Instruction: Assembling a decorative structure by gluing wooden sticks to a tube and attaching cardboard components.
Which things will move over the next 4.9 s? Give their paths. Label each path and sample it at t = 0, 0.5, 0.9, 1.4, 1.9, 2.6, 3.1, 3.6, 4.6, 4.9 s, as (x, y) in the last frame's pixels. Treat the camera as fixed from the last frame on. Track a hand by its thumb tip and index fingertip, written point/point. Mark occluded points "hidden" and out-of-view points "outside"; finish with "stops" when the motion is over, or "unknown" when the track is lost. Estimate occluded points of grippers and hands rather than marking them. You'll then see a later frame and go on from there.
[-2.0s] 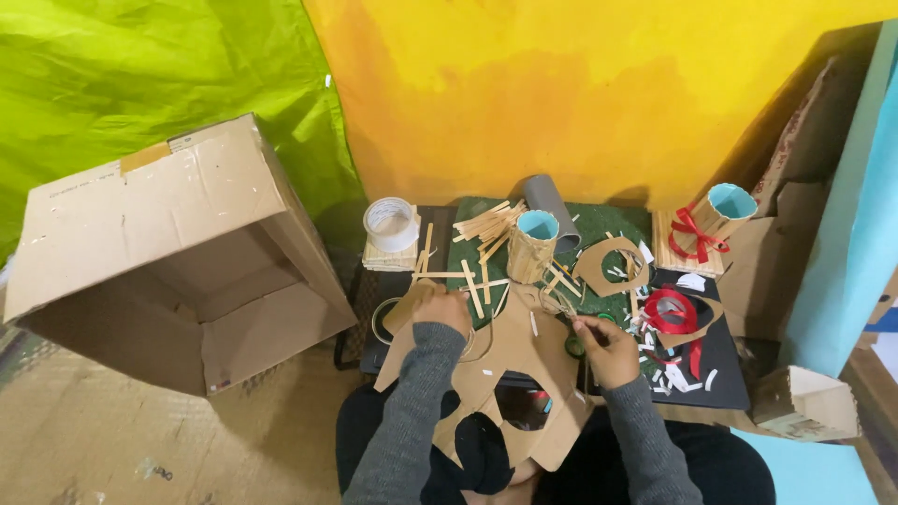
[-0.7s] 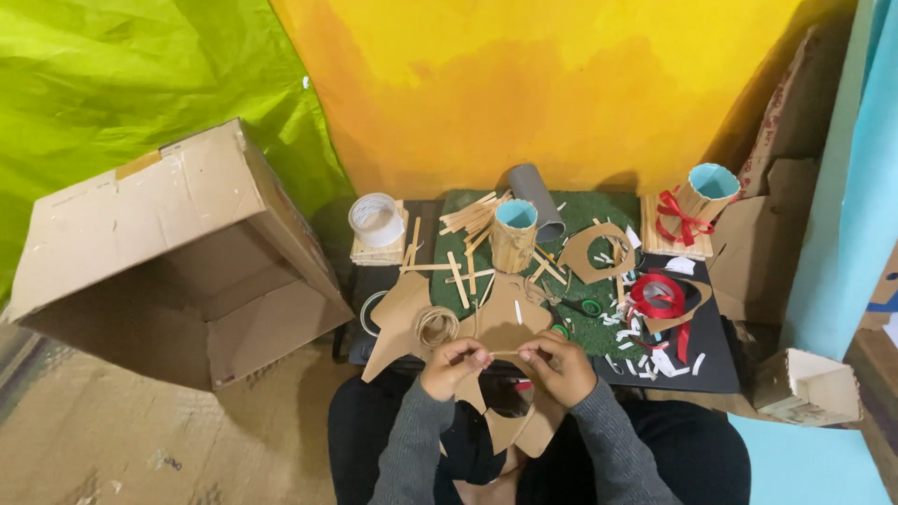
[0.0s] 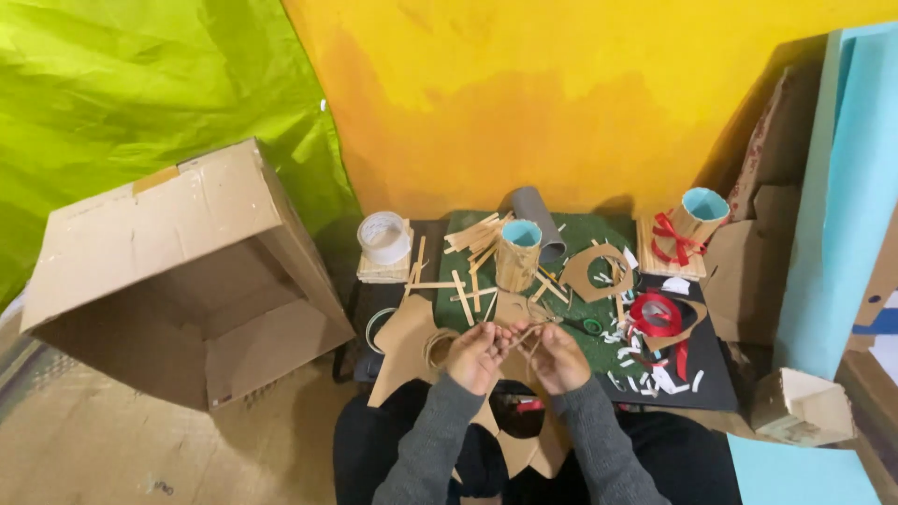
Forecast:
short piece of jute twine: (522, 338) (509, 332) (504, 334) (508, 332) (506, 335) (494, 338) (500, 343) (501, 336) stops
left hand: (489, 325)/(493, 330) (502, 337)/(500, 331) (497, 343)/(499, 322) (496, 332)/(497, 328) (497, 330)/(500, 326) (493, 341)/(490, 338) (496, 345)/(493, 345) (484, 336)/(482, 336) (494, 337)/(486, 320) (493, 338)/(482, 326)
right hand: (544, 324)/(536, 332) (516, 339)/(518, 327) (510, 347)/(506, 337) (516, 338)/(518, 331) (516, 347)/(508, 337) (501, 343)/(502, 336) (512, 339)/(512, 334) (518, 337)/(517, 338) (515, 340)/(512, 344) (510, 347)/(513, 347)

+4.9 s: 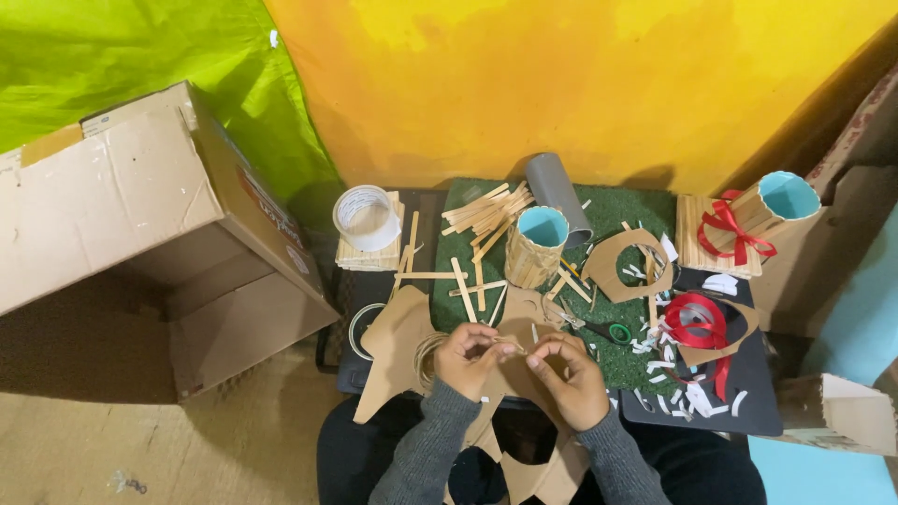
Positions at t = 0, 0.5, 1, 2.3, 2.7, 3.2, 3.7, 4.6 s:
short piece of jute twine: (515, 346) (516, 340) (507, 343) (500, 345) (523, 351) (522, 351) (520, 350) (505, 372)
left hand: (510, 352)/(496, 334) (521, 359)/(525, 352) (518, 357)/(518, 351) (492, 338)/(496, 330) (523, 358)/(526, 347) (522, 358)/(524, 352) (508, 349)/(514, 345) (494, 345)/(500, 344)
right hand: (531, 364)/(534, 363) (535, 358)/(535, 358) (530, 362)/(526, 357) (519, 379)/(518, 371) (535, 368)/(532, 363) (540, 361)/(535, 357) (533, 362)/(525, 358) (514, 380)/(514, 378)

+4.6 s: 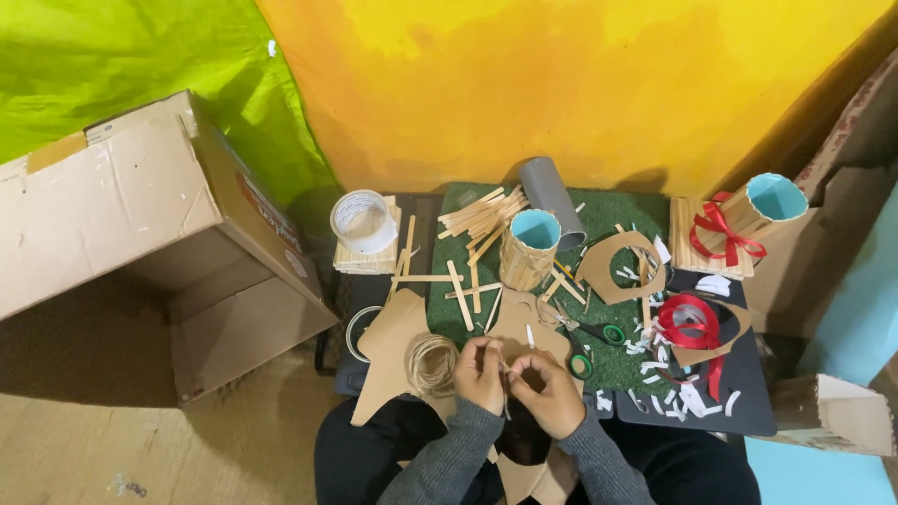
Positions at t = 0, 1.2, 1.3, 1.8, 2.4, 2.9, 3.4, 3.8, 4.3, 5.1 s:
short piece of jute twine: (505, 373) (522, 356) (524, 353) (523, 351) (524, 351) (527, 353) (529, 360) (535, 364) (528, 353) (524, 350)
left hand: (494, 346)/(500, 345) (532, 365)/(528, 351) (532, 365)/(528, 345) (506, 347)/(511, 348) (517, 353)/(508, 343) (514, 360)/(507, 340) (522, 369)/(523, 363) (521, 365)/(524, 359) (512, 354)/(511, 343) (506, 351)/(505, 345)
right hand: (514, 381)/(515, 379) (545, 354)/(534, 349) (546, 354)/(540, 351) (547, 350)/(533, 352) (542, 352)/(534, 356) (539, 361)/(531, 356) (536, 359)/(531, 366) (549, 354)/(535, 359) (524, 375)/(529, 339) (521, 377)/(529, 341)

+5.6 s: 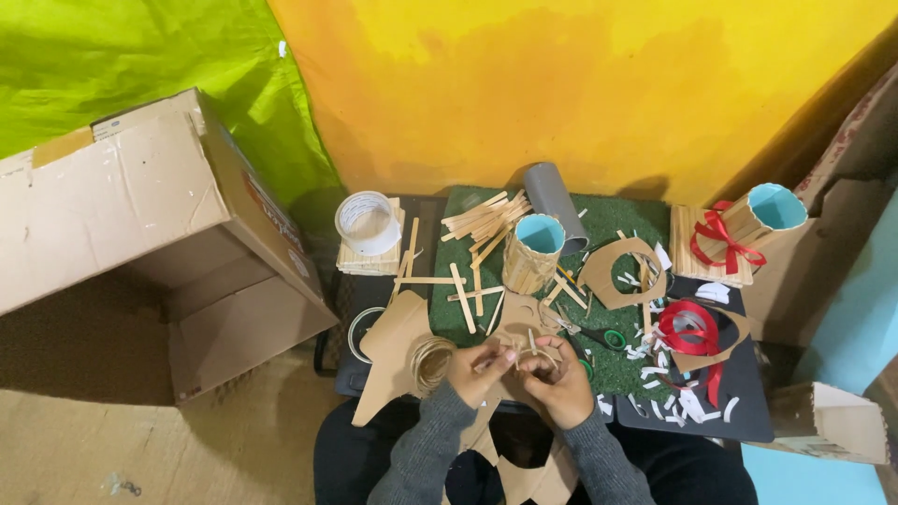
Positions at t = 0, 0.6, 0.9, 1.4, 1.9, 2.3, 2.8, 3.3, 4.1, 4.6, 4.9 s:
short piece of jute twine: (525, 349) (515, 350) (526, 360) (532, 359) (523, 355) (509, 345) (504, 340) (498, 338) (486, 342) (482, 345) (474, 339)
green and black scissors: (586, 339) (586, 339) (586, 339) (586, 339) (586, 339) (588, 343) (592, 351) (614, 349) (516, 385) (509, 387) (507, 386)
left hand: (510, 359)/(510, 352) (510, 360)/(509, 354) (522, 369)/(521, 365) (527, 367)/(524, 372) (519, 361)/(517, 362) (508, 350)/(505, 341) (505, 349)/(505, 341) (497, 342)/(496, 337) (492, 348)/(490, 343) (487, 346)/(482, 338) (484, 347)/(472, 326)
right hand: (524, 381)/(535, 342) (544, 366)/(548, 332) (538, 363)/(553, 324) (552, 356)/(583, 324) (561, 350)/(586, 315) (575, 363)/(585, 350) (603, 369)/(602, 340) (610, 373)/(610, 336) (512, 415)/(501, 371) (508, 419)/(494, 389) (510, 416)/(492, 386)

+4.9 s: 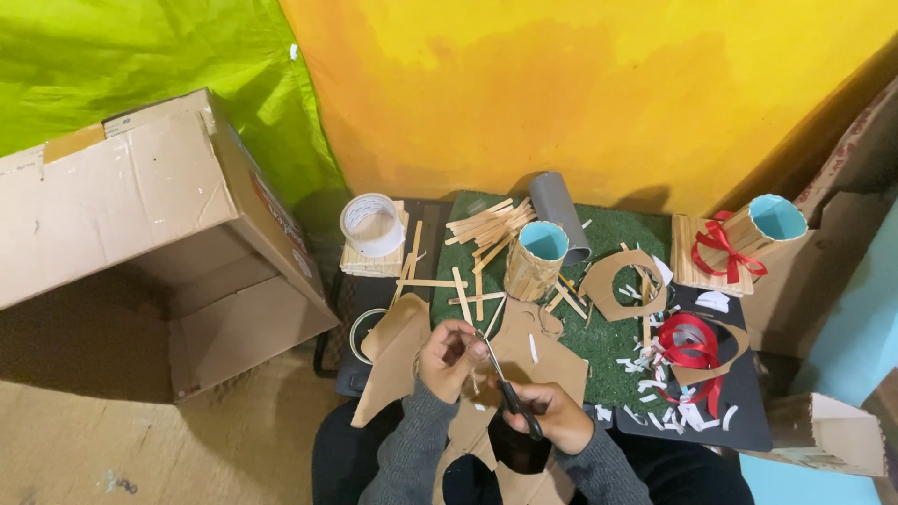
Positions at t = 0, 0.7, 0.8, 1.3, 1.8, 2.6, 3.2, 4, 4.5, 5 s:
short piece of jute twine: (474, 344) (488, 365) (492, 368) (499, 370) (505, 375) (503, 356) (504, 357) (497, 339) (513, 347) (542, 348)
green and black scissors: (507, 391) (506, 397) (508, 399) (514, 406) (512, 410) (586, 356) (602, 341) (631, 346) stops
left hand: (485, 352)/(473, 331) (494, 373)/(482, 376) (498, 378)/(486, 381) (504, 380)/(495, 383) (509, 386)/(499, 384) (505, 355)/(495, 323) (504, 357)/(487, 308) (492, 345)/(489, 330) (509, 351)/(494, 335) (541, 343)/(517, 333)
right hand: (509, 421)/(491, 391) (521, 428)/(485, 404) (530, 427)/(486, 407) (529, 433)/(493, 418) (525, 437)/(488, 409) (575, 388)/(606, 342) (591, 368)/(607, 365) (581, 388)/(574, 377) (609, 378)/(596, 369) (559, 367)/(560, 349)

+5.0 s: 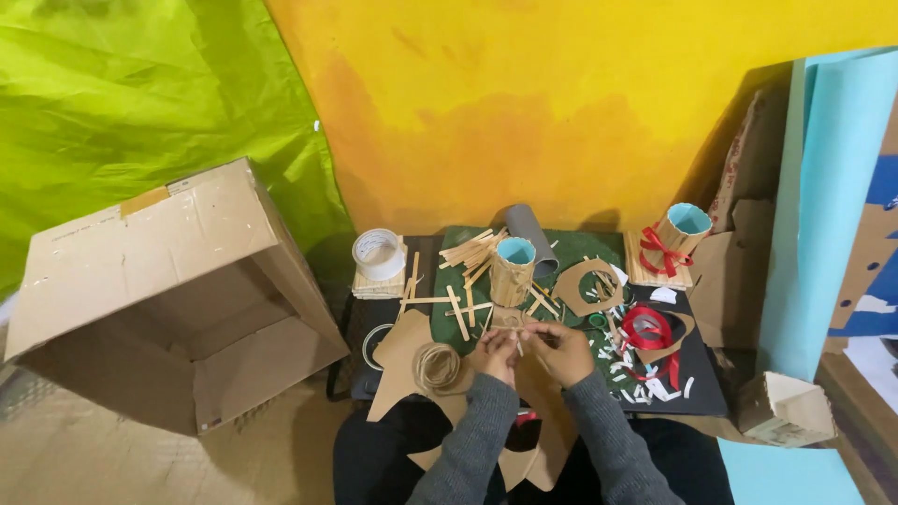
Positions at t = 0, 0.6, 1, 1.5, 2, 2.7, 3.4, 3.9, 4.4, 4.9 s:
short piece of jute twine: (516, 332) (511, 304) (507, 301) (515, 303) (516, 295) (522, 330) (527, 336) (518, 324) (512, 325) (530, 338)
stick-covered tube with blue lining and twine: (512, 271) (515, 272) (509, 273) (506, 272) (508, 273) (515, 285) (506, 296) (492, 301) (485, 307) (495, 285)
left hand: (516, 332)/(497, 329) (508, 298)/(480, 256) (509, 301)/(488, 246) (511, 294)/(483, 244) (509, 282)/(482, 235) (500, 270)/(502, 272) (498, 280)/(502, 273) (477, 285)/(484, 279) (466, 290)/(474, 287) (471, 280)/(477, 274)
right hand: (529, 340)/(528, 326) (522, 303)/(523, 301) (514, 301)/(520, 301) (523, 300)/(535, 287) (516, 298)/(517, 300) (517, 341)/(522, 337) (540, 334)/(537, 334) (525, 326)/(524, 318) (513, 323)/(524, 320) (539, 340)/(546, 338)

